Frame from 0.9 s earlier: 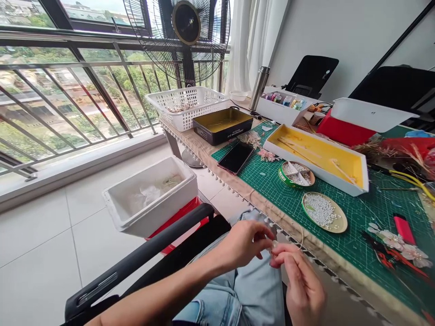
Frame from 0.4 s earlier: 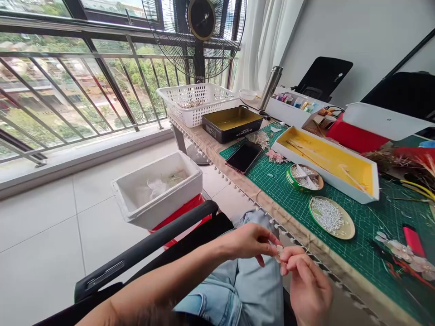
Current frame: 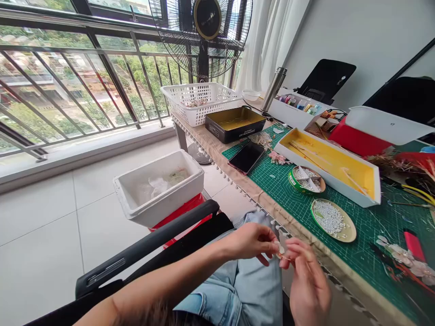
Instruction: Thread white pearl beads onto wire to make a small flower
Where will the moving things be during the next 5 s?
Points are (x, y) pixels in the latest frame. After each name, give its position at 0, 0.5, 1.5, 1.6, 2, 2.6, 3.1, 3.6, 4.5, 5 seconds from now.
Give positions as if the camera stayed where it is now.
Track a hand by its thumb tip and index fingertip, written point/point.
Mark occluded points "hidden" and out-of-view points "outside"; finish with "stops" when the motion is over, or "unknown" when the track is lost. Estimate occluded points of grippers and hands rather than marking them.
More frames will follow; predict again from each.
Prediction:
small white flower on wire: (281, 251) (283, 251) (281, 264) (280, 261) (283, 257) (282, 252) (280, 256) (294, 264) (283, 254) (288, 256)
left hand: (290, 252)/(276, 251) (293, 251)/(280, 251) (288, 267)/(280, 260) (289, 266)/(279, 254) (283, 260)/(285, 241) (277, 256)/(283, 213) (276, 257)/(281, 206) (286, 257)/(309, 255) (289, 256)/(288, 258) (289, 253)/(292, 248)
right hand: (298, 258)/(289, 252) (283, 261)/(276, 252) (272, 238)/(270, 245) (272, 236)/(270, 242) (279, 239)/(277, 239) (280, 233)/(280, 239) (275, 237)/(277, 244) (278, 244)/(281, 254) (283, 247)/(273, 247) (287, 255)/(281, 255)

